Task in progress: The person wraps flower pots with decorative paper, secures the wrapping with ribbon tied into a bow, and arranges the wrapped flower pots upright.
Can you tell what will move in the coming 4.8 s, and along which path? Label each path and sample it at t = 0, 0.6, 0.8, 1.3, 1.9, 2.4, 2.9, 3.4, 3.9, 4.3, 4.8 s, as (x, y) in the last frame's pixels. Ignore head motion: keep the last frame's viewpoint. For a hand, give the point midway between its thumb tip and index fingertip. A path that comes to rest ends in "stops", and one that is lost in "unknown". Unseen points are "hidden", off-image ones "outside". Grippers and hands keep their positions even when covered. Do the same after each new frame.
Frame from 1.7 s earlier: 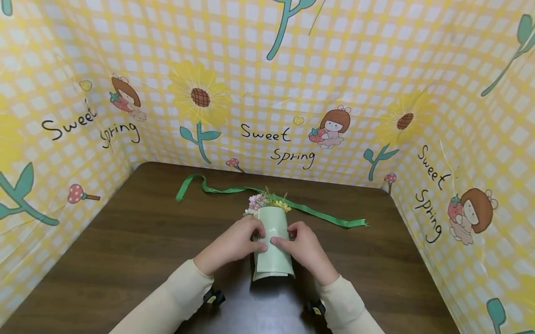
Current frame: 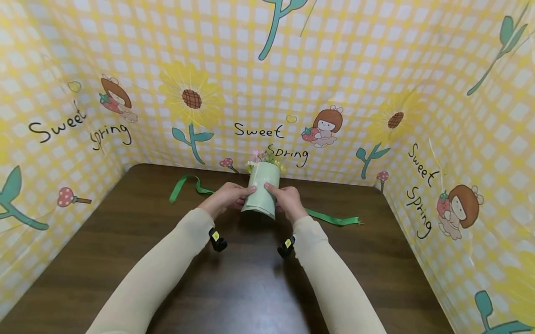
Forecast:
flowers wrapped in pale green paper: (263, 185) (264, 190) (264, 190) (262, 190) (263, 191) (261, 197) (262, 214) (261, 224) stops
green satin ribbon: (311, 212) (311, 212) (311, 212) (305, 210) (308, 212) (311, 215) (309, 224) (309, 233) stops
left hand: (245, 192) (245, 193) (245, 192) (244, 188) (246, 194) (245, 204) (245, 220) (245, 236) (244, 234) (245, 235) (211, 207)
right hand: (260, 189) (260, 193) (261, 194) (260, 193) (262, 194) (262, 199) (262, 217) (263, 229) (251, 229) stops

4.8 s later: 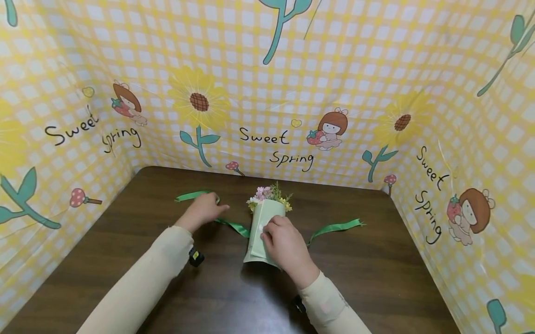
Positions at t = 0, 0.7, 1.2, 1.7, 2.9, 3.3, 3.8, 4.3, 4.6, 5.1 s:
flowers wrapped in pale green paper: (266, 227) (266, 226) (265, 227) (260, 239) (265, 228) (266, 228) (265, 228) (266, 227) (271, 234) (268, 228)
green satin ribbon: (243, 231) (241, 229) (252, 218) (309, 240) (309, 240) (285, 235) (285, 236) (283, 232) (280, 225) (280, 225)
left hand: (217, 209) (205, 201) (259, 178) (288, 212) (257, 235) (258, 237) (258, 237) (259, 237) (258, 240) (260, 236)
right hand: (254, 234) (254, 234) (253, 233) (255, 229) (301, 215) (333, 228) (333, 228) unknown

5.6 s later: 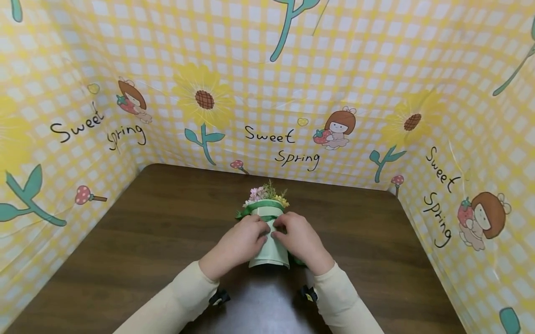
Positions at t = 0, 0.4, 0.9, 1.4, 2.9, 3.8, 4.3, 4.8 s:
left hand: (259, 233) (257, 204) (259, 200) (246, 219) (258, 222) stops
right hand: (264, 228) (259, 230) (259, 230) (260, 230) (276, 227) (268, 214) (266, 213) (262, 223)

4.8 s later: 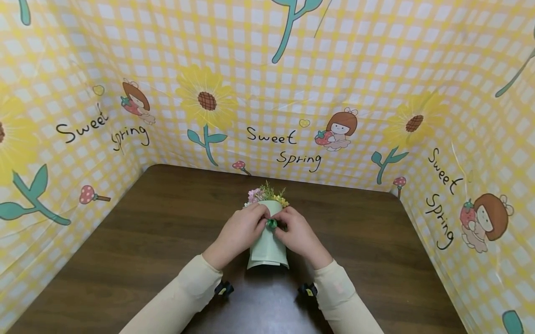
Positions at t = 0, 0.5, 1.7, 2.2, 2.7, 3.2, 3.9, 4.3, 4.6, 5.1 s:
left hand: (259, 218) (260, 219) (258, 218) (256, 218) (252, 218) (250, 217) (246, 217) (243, 216) (242, 217) (239, 220)
right hand: (263, 224) (262, 228) (277, 212) (277, 209) (278, 214) (285, 213) (297, 213) (301, 217) (304, 220) (307, 225)

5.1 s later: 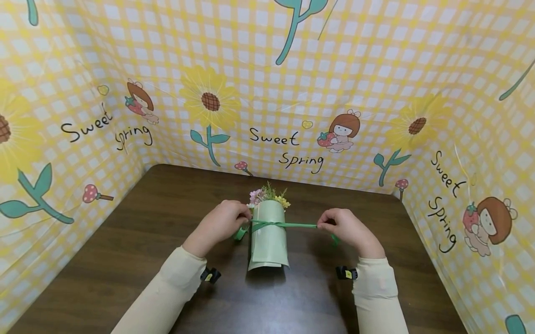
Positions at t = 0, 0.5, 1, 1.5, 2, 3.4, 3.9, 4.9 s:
left hand: (241, 220) (240, 221) (238, 220) (237, 220) (242, 222) (256, 221) (253, 221) (251, 220)
right hand: (309, 226) (310, 229) (312, 231) (313, 232) (310, 230) (283, 233) (296, 242) (317, 228)

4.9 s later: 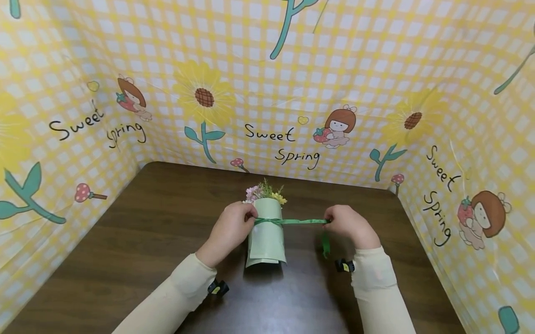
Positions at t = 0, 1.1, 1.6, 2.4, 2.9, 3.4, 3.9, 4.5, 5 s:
green satin ribbon: (273, 221) (269, 218) (264, 217) (261, 217) (258, 216) (260, 218) stops
right hand: (313, 225) (272, 221) (260, 211) (255, 217) (257, 217) (258, 220) (259, 215) stops

